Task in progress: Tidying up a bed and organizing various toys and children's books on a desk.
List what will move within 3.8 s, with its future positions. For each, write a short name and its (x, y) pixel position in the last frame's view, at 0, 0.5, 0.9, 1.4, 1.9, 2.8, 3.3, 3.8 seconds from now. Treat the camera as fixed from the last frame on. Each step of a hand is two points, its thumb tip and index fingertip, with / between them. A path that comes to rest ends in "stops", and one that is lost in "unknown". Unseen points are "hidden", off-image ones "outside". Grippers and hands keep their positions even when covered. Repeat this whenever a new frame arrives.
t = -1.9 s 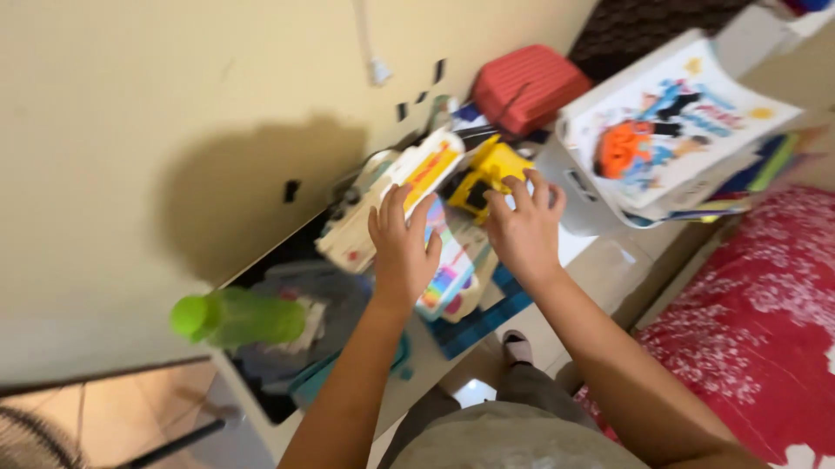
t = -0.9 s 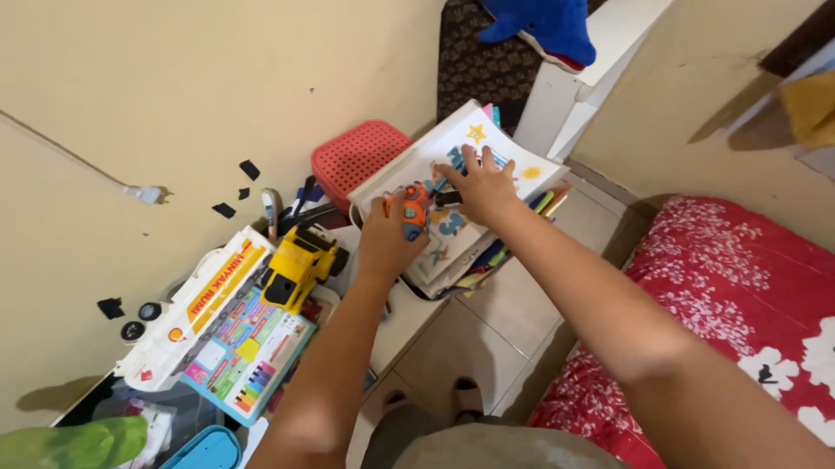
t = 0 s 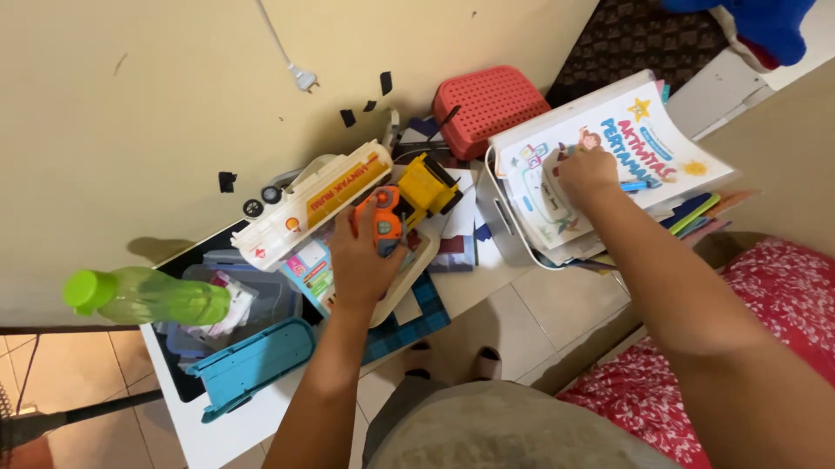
orange toy vehicle: (382, 218) (360, 234) (344, 246) (324, 251) (319, 240) (331, 239) stops
small black and blue toy cars: (565, 154) (534, 167) (400, 245) (345, 258) (356, 223) (361, 229) stops
white Aktivitas Pertamaku activity book: (607, 163) (607, 163) (607, 163) (607, 163) (607, 163) (607, 163) (605, 156) (589, 145)
left hand: (404, 241)/(373, 197) (382, 260)/(350, 215) (359, 274)/(334, 230) (335, 283)/(312, 248) (321, 277)/(315, 253) (412, 209)/(414, 196) (553, 151)/(552, 110) (550, 126)/(551, 96)
right hand: (572, 178)/(574, 176) (506, 188)/(506, 184) (399, 280)/(401, 277) (343, 290)/(347, 287) (362, 260)/(346, 253) (455, 217)/(449, 192) (642, 195)/(637, 165) (651, 174)/(647, 152)

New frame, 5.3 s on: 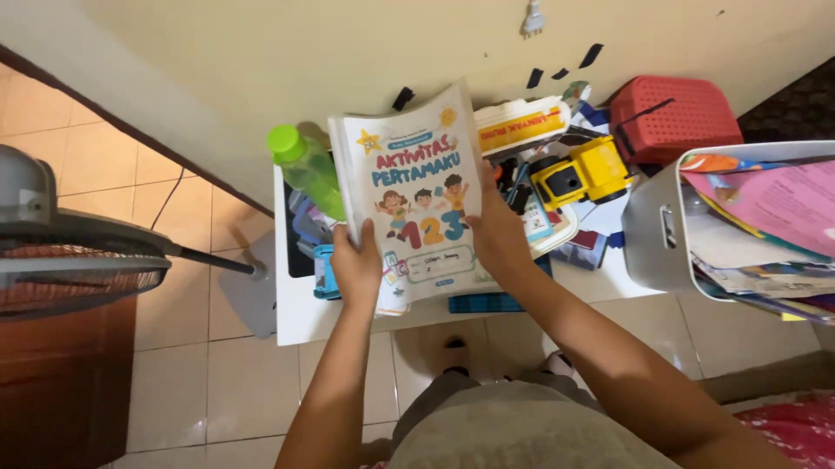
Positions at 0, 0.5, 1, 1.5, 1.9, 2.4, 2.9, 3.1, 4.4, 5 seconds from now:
white Aktivitas Pertamaku activity book: (417, 195) (504, 129) (509, 130) (511, 128) (519, 121) (490, 135) (475, 138) (474, 138) (489, 134) (541, 131)
loose worksheets with vegetable pictures: hidden hidden hidden hidden (509, 158) (509, 158) (509, 158) (509, 158) (512, 154) (639, 58)
left hand: (369, 221)/(361, 229) (457, 159)/(436, 145) (470, 168)/(450, 132) (520, 232)/(518, 177) (531, 146)/(528, 127) (408, 141)/(401, 104) (372, 175)/(372, 123) (372, 175)/(375, 123) (402, 172)/(415, 126) (436, 160)/(453, 125)
right hand: (469, 221)/(490, 161) (554, 145)/(581, 88) (562, 160)/(565, 120) (575, 197)/(594, 178) (554, 174)/(563, 150) (482, 232)/(482, 190) (463, 244)/(451, 200) (471, 233)/(459, 204) (513, 167)/(546, 152) (667, 97)/(682, 84)

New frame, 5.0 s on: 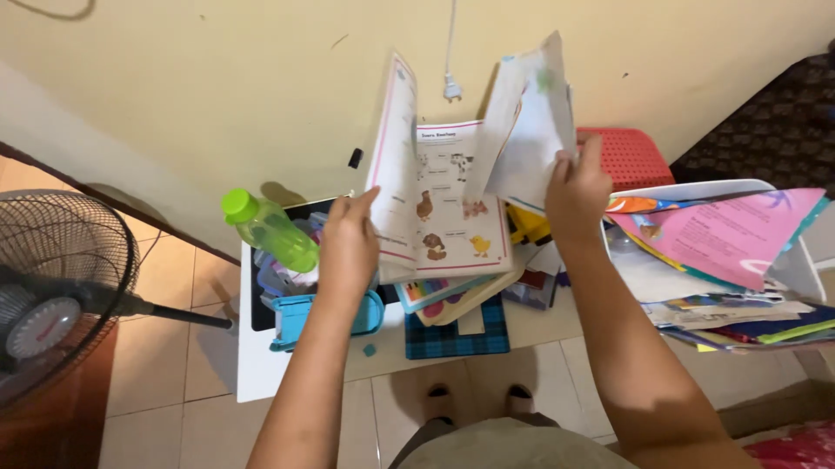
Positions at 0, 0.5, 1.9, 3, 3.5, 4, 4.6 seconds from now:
white Aktivitas Pertamaku activity book: (431, 193) (557, 182) (539, 203) stops
loose worksheets with vegetable pictures: (528, 124) (629, 162) (543, 205) (563, 185) (518, 194) (545, 267) (508, 252)
left hand: (362, 218)/(375, 187) (550, 201)/(527, 153) (480, 235)/(473, 195) (434, 248)/(450, 231) (429, 228)/(449, 204) (438, 228)/(455, 219) (440, 211)/(447, 227)
right hand: (563, 154)/(573, 143) (681, 151)/(700, 144) (603, 174)/(606, 164) (607, 163)/(601, 145) (562, 186)/(550, 171) (557, 205)/(542, 199) (514, 213)/(495, 204)

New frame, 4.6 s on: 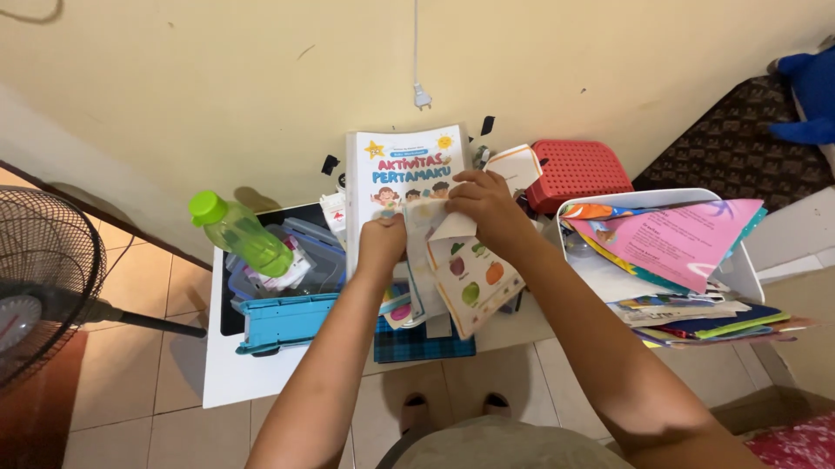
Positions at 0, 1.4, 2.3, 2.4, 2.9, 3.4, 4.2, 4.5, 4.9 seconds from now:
loose worksheets with vegetable pictures: (463, 254) (437, 238) (453, 220) (444, 217) (405, 223) (396, 222) (398, 189) (406, 189) (407, 191)
left hand: (402, 216)/(409, 231) (400, 217)/(398, 200) (411, 234)/(409, 220) (406, 225)/(400, 208) (363, 213)/(350, 207) (345, 211)/(344, 212) (359, 211)/(344, 205) (375, 212)/(358, 202) (371, 217)/(355, 215)
right hand: (468, 217)/(449, 207) (505, 189)/(511, 181) (513, 156)/(514, 151) (494, 173)/(491, 176) (460, 224)/(454, 221) (476, 230)/(472, 212) (428, 274)/(445, 239) (442, 254)/(449, 234) (448, 251)/(441, 249)

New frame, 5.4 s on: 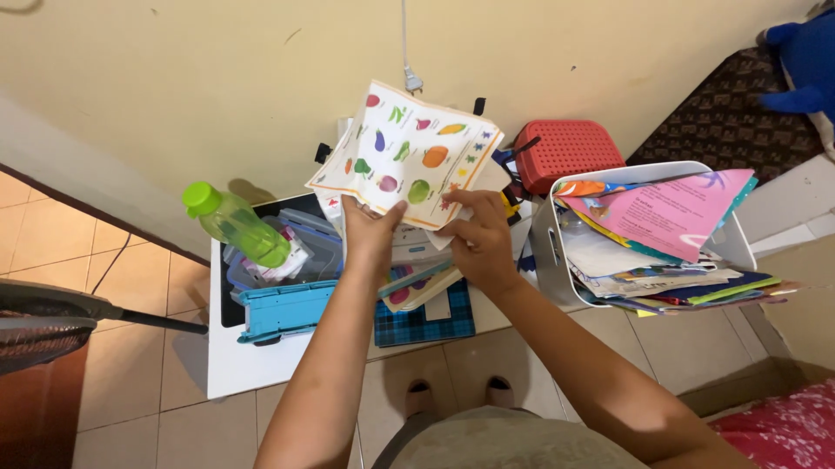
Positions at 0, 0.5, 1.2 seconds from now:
loose worksheets with vegetable pictures: (407, 156) (402, 147) (456, 187)
left hand: (403, 204)/(364, 173) (400, 214)/(372, 174) (396, 236)/(389, 199)
right hand: (456, 233)/(441, 232) (470, 192)/(488, 174) (495, 186)/(502, 180)

